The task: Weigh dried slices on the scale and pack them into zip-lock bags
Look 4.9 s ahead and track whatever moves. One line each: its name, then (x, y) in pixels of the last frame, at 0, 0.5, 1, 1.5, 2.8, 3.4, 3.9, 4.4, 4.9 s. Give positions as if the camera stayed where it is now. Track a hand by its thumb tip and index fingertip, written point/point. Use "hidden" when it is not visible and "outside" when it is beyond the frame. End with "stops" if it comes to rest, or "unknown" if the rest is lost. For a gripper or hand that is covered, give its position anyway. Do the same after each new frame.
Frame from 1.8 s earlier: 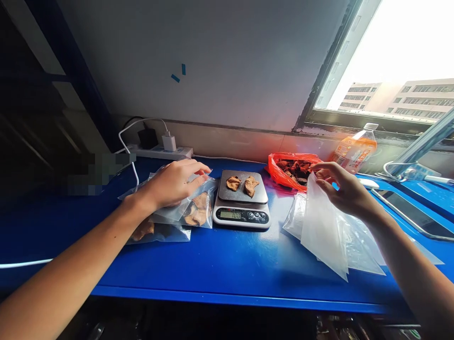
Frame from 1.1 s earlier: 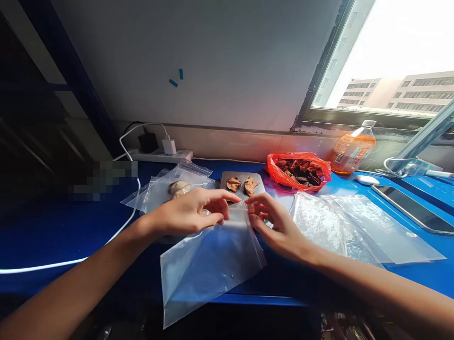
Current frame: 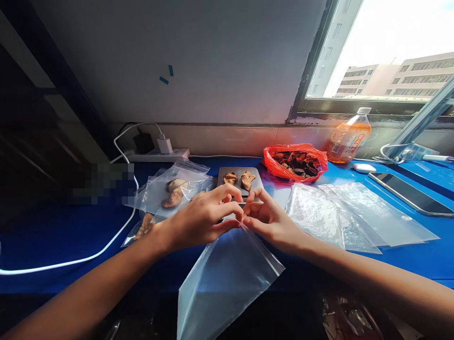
clear zip-lock bag: (226, 279) (199, 262) (207, 229) (186, 182) (192, 188) (189, 188) stops
pointed dried slice: (248, 179) (248, 179) (248, 179) (248, 179) hidden hidden hidden (232, 196) (232, 189)
left hand: (239, 223)/(240, 223) (231, 215)/(231, 222) (248, 214)/(256, 189) (228, 198)/(230, 150) (230, 204)/(222, 157) (230, 198)/(214, 152) (229, 194)/(207, 148) (228, 194)/(208, 151) (228, 188)/(202, 149)
right hand: (241, 220)/(249, 208) (243, 229)/(238, 232) (235, 233)/(232, 194) (243, 175)/(246, 160) (225, 171)/(232, 172) (210, 168)/(212, 163) (200, 169)/(210, 166) (203, 174)/(210, 178) (220, 158)/(218, 158)

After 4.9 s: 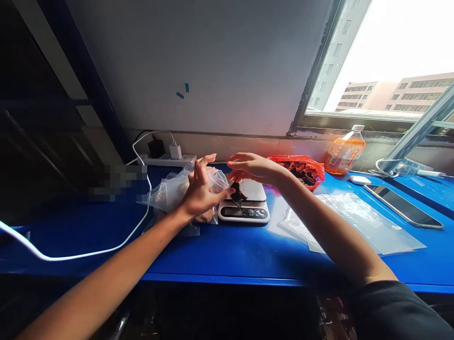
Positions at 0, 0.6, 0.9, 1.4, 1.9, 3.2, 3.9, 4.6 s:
clear zip-lock bag: (199, 189) (201, 185) (202, 188) (209, 190) (214, 195) (238, 210) (255, 240) (255, 239)
small dried slice: hidden hidden hidden hidden hidden (244, 204) (256, 228) (257, 232)
pointed dried slice: (238, 193) (224, 169) (214, 164) hidden hidden (246, 228) (265, 251) (265, 252)
left hand: (234, 192)/(214, 156) (231, 186)/(198, 147) (231, 186)/(198, 148) (236, 197)/(214, 160) (242, 205)/(232, 164) (221, 176)/(220, 180) (243, 191)/(240, 192) (241, 192)/(237, 195)
right hand: (228, 165)/(226, 164) (228, 132)/(225, 137) (235, 134)/(226, 138) (229, 197)/(229, 189) (230, 190)/(238, 198) (260, 180)/(257, 169) (244, 194)/(234, 183) (247, 195)/(237, 181)

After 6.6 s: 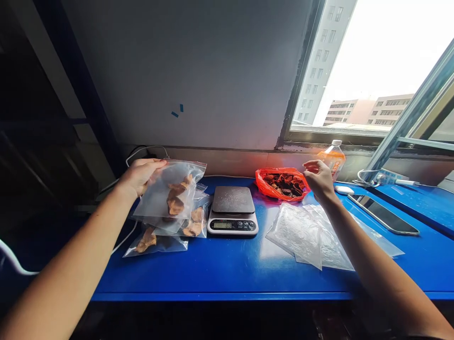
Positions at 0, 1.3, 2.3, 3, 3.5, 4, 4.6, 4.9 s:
clear zip-lock bag: (169, 192) (177, 205) (175, 209) stops
left hand: (170, 161)/(169, 168) (199, 192)/(198, 188) (198, 213)/(196, 191) stops
right hand: (306, 174)/(304, 168) (279, 182)/(279, 188) (275, 179)/(275, 184) unknown

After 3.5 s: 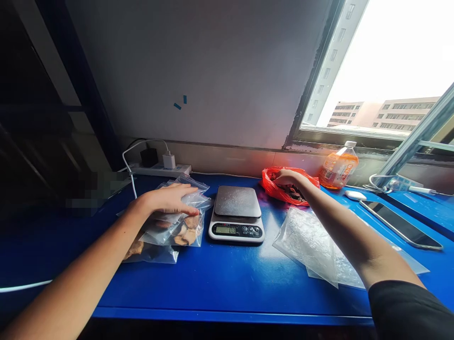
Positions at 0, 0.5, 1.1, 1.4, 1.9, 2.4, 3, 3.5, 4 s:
curled dried slice: hidden hidden (294, 176) (292, 176) (270, 183) (242, 204) (238, 208) stops

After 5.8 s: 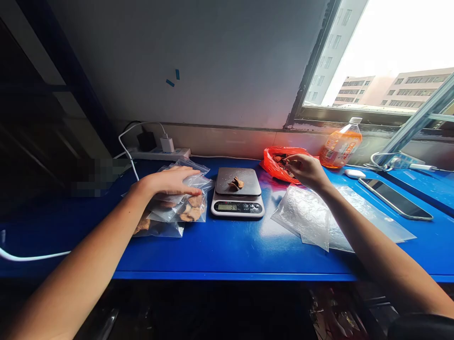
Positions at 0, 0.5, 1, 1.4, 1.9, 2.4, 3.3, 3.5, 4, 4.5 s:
small dried slice: (285, 161) (278, 173) (258, 187) (253, 181) (243, 177) stops
dark curled dried slice: hidden hidden hidden hidden hidden hidden hidden (302, 161) (281, 162) (253, 186)
right hand: (286, 167)/(286, 164) (278, 175)/(277, 174) (263, 174)/(264, 175) (257, 177)/(257, 176) (264, 166)/(257, 160) (295, 179)/(287, 177) (299, 170)/(293, 171) (305, 167)/(300, 163) (285, 169)/(278, 166) (253, 179)/(256, 181)

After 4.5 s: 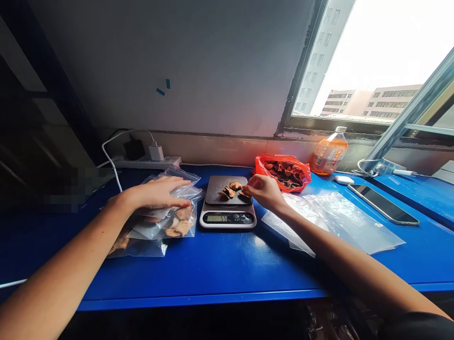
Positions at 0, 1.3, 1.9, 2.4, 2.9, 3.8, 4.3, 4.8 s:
left hand: (190, 203)/(191, 181) (192, 203)/(191, 182) (191, 203)/(192, 183) (191, 203)/(191, 182) (191, 203)/(191, 183) (191, 203)/(192, 182) (196, 187)/(195, 165) (199, 181)/(200, 161)
right hand: (245, 187)/(248, 189) (261, 179)/(261, 174) (315, 167)/(311, 159) (308, 173)/(300, 172) (291, 203)/(288, 201) (294, 189)/(290, 191) (292, 201)/(296, 200) (294, 200)/(293, 197)

